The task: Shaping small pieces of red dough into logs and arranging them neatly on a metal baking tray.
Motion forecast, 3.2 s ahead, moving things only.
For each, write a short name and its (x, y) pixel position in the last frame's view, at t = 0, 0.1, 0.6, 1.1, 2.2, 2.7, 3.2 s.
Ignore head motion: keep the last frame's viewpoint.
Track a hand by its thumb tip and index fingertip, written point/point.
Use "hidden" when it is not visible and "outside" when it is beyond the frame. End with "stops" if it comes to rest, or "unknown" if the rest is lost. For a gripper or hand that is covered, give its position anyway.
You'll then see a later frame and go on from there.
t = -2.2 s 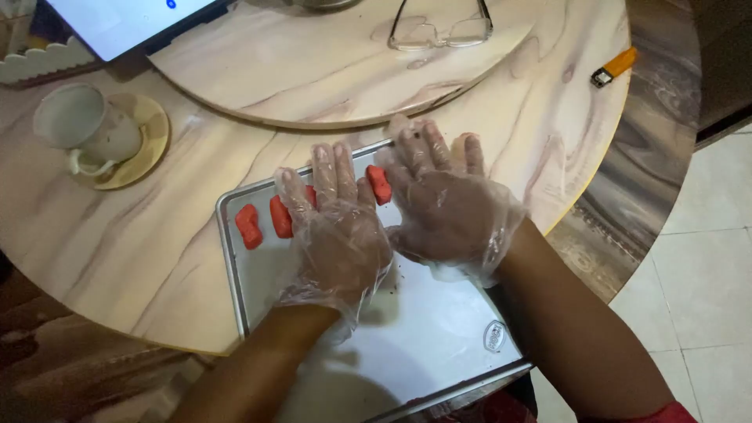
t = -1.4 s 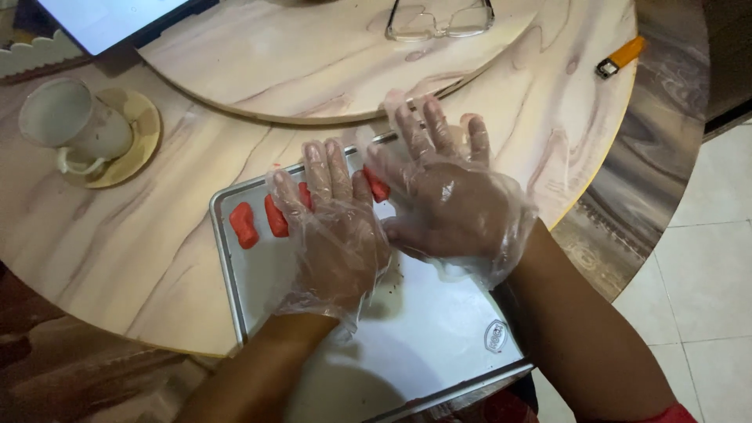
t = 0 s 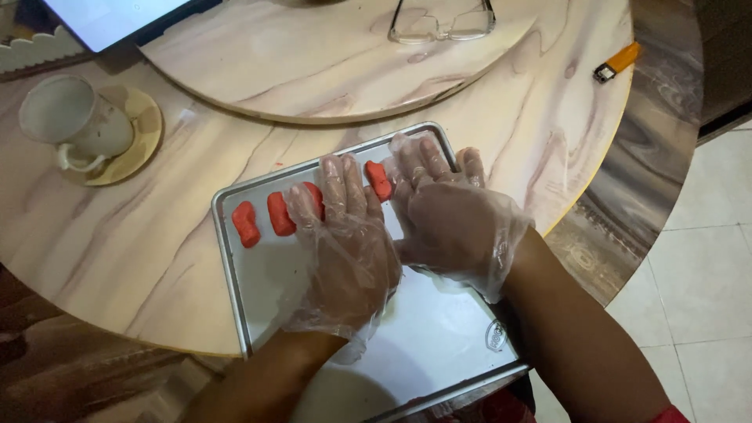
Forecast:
left hand: (377, 226)/(369, 174) (371, 226)/(365, 176) (361, 203)/(361, 163) (381, 227)/(381, 175) (370, 184)/(319, 134) (360, 188)/(376, 141) (282, 167)/(295, 124)
right hand: (379, 233)/(393, 163) (381, 244)/(399, 181) (366, 239)/(379, 155) (409, 167)/(394, 128) (452, 131)/(415, 78) (346, 217)/(357, 123) (508, 245)/(491, 190)

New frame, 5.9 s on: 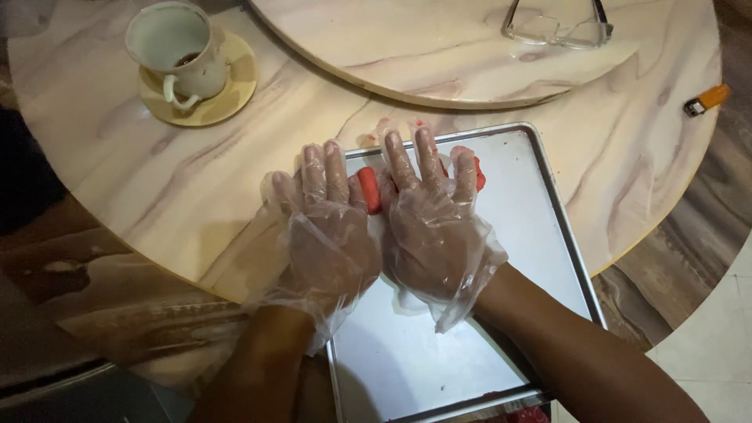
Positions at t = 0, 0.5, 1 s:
left hand: (358, 218)/(355, 168) (351, 196)/(340, 155) (358, 188)/(343, 145)
right hand: (454, 231)/(456, 151) (398, 207)/(397, 169) (473, 185)/(456, 139)

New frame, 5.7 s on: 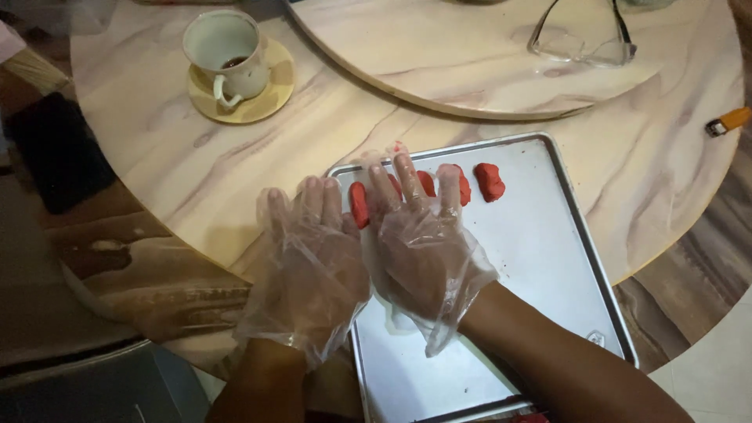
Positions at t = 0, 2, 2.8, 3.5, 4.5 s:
red dough log: (392, 188) (392, 188) (435, 291) stops
red dough log: (358, 204) (423, 330) stops
left hand: (344, 239)/(332, 196) (435, 360)/(403, 291) (426, 344)/(408, 272) (421, 348)/(404, 273) (418, 374)/(396, 307)
right hand: (380, 235)/(371, 198) (465, 345)/(497, 265) (438, 344)/(466, 281) (444, 344)/(465, 280) (421, 388)/(463, 319)

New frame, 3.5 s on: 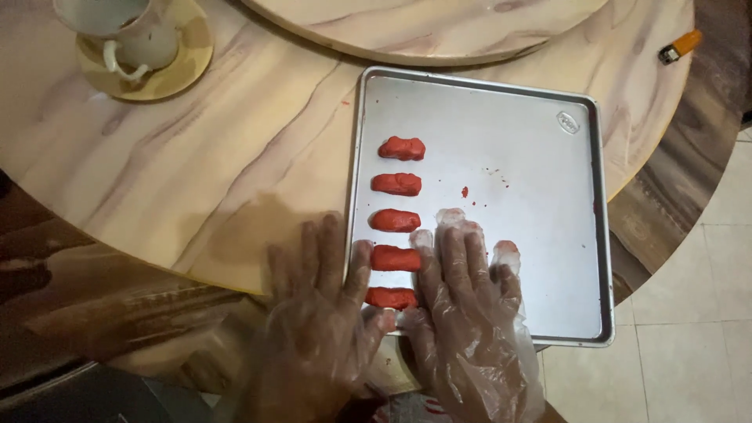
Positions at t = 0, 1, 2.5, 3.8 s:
left hand: (391, 316)/(364, 243) (390, 343)/(358, 279) (407, 328)/(402, 288) (377, 325)/(370, 255)
right hand: (412, 311)/(426, 242) (392, 358)/(428, 282) (420, 376)/(408, 304) (429, 314)/(439, 245)

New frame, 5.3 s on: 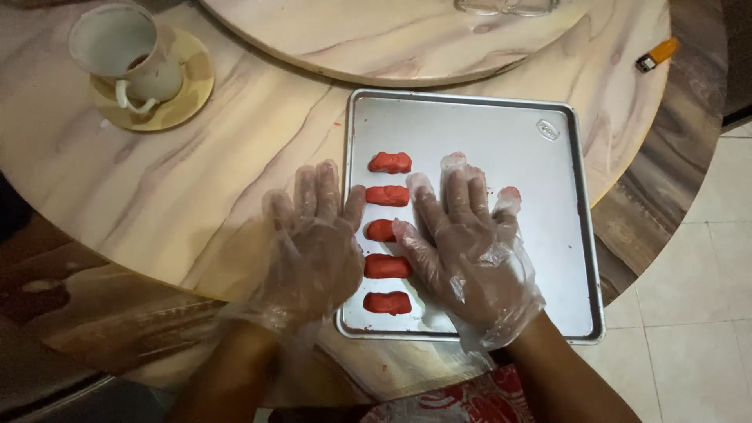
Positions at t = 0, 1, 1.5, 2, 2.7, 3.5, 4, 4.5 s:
left hand: (348, 240)/(361, 186) (350, 195)/(361, 154) (354, 189)/(368, 152) (353, 193)/(365, 152) (296, 95)/(348, 80) (364, 158)/(355, 104) (355, 194)/(369, 157) (367, 177)/(393, 135)
right hand: (400, 231)/(417, 178) (422, 208)/(418, 157) (426, 212)/(404, 146) (433, 214)/(406, 149) (386, 159)/(391, 163) (396, 154)/(386, 152) (422, 198)/(405, 151) (414, 175)/(398, 139)

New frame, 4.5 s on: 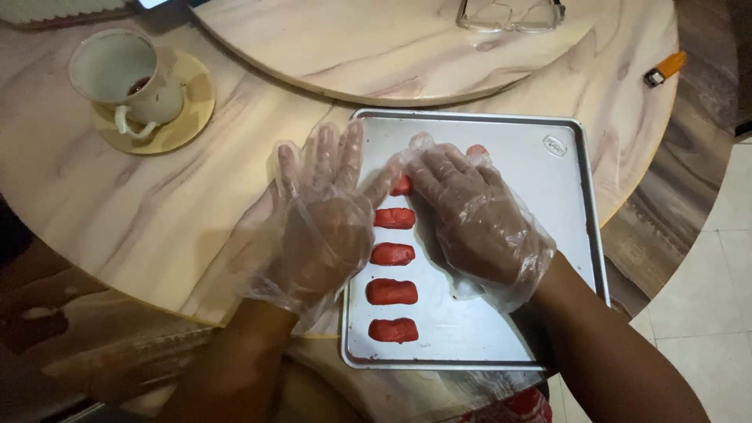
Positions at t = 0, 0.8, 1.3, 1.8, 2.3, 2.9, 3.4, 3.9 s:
metal baking tray: (474, 236) (474, 236) (474, 236) (474, 236) (474, 236) (474, 236) (474, 236) (489, 262)
red dough log: (397, 186) (388, 192) (391, 192) (393, 189) (394, 190) (406, 192) (405, 192) (411, 197)
left hand: (371, 201)/(397, 158) (371, 222)/(373, 166) (336, 189)/(342, 152) (393, 200)/(405, 160) (386, 202)/(370, 145) (364, 227)/(385, 181) (374, 217)/(383, 183) (235, 121)/(308, 101)
right hand: (419, 202)/(402, 165) (431, 204)/(378, 174) (409, 179)/(396, 155) (391, 186)/(387, 182) (403, 186)/(390, 173) (440, 248)/(427, 172) (427, 229)/(420, 178) (510, 120)/(529, 170)

